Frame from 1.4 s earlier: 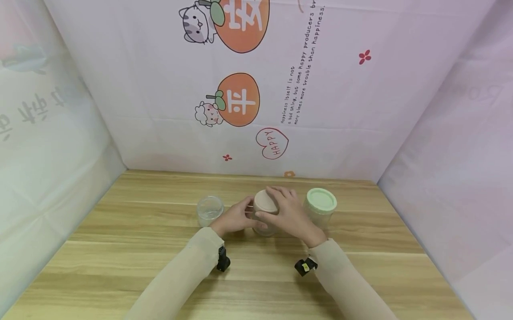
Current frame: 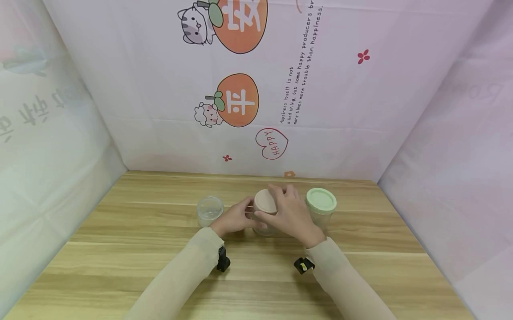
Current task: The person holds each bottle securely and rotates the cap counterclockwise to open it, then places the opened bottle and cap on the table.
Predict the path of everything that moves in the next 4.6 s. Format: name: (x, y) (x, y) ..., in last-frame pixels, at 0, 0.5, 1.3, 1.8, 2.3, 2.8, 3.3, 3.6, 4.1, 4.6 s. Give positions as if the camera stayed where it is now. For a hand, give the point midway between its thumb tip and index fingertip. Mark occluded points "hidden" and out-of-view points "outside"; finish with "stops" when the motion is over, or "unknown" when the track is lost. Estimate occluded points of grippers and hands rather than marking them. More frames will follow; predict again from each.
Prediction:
beige jar lid: (267, 201) (266, 202) (266, 202) (265, 202) (266, 200) (266, 197) (267, 197) (270, 196) (274, 199) (278, 204)
right hand: (267, 199) (268, 202) (264, 200) (264, 200) (265, 198) (264, 196) (263, 192) (267, 191) (274, 193) (278, 201)

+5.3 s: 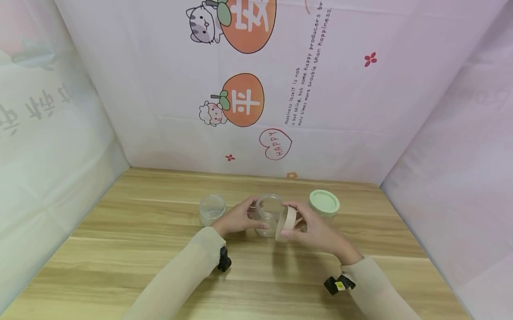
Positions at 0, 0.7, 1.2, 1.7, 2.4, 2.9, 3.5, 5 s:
beige jar lid: (286, 223) (278, 253) (273, 256) (269, 259) (268, 259) (268, 259) (268, 259) hidden
left hand: (271, 213) (271, 213) (271, 213) (270, 213) (271, 213) (276, 203) (283, 194) (328, 208)
right hand: (287, 218) (283, 250) (280, 256) (275, 257) (276, 256) (283, 250) (309, 225) (344, 206)

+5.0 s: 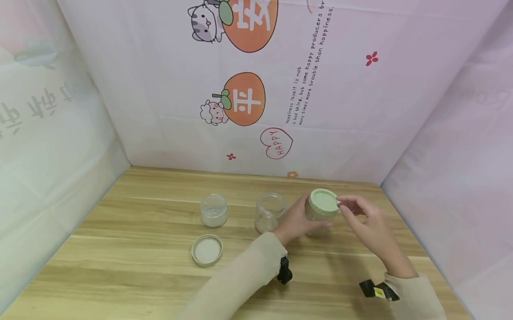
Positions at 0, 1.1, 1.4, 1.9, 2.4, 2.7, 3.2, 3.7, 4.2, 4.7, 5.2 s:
right hand: (345, 205) (329, 197) (327, 199) (328, 199) (328, 199) (328, 199) (325, 196) (327, 198) (326, 200) (325, 202) (321, 200)

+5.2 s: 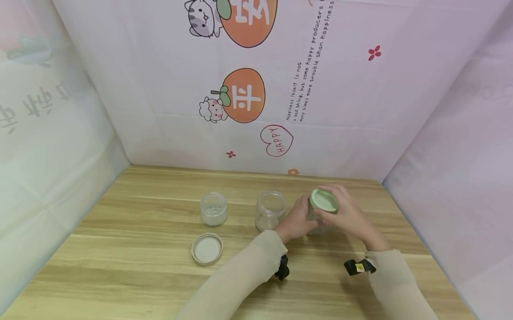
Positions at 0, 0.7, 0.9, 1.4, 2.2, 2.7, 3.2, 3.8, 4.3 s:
right hand: (322, 199) (322, 199) (324, 197) (330, 198) (330, 200) (329, 201) (336, 201) (333, 199) (329, 198)

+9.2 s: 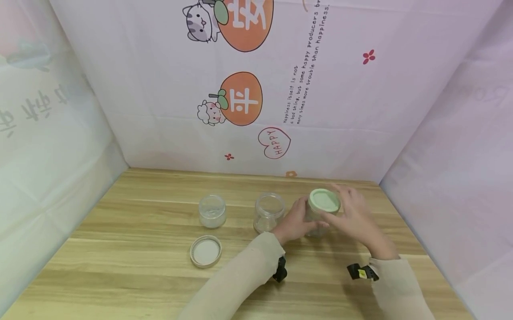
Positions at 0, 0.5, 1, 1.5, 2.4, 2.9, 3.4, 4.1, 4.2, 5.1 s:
light green jar lid: (325, 201) (323, 201) (323, 201) (325, 201) (325, 201) (323, 200) (324, 199) (329, 196) (330, 196) (344, 208)
right hand: (329, 198) (327, 196) (325, 197) (331, 198) (326, 195) (323, 197) (324, 196) (328, 193) (330, 193) (343, 202)

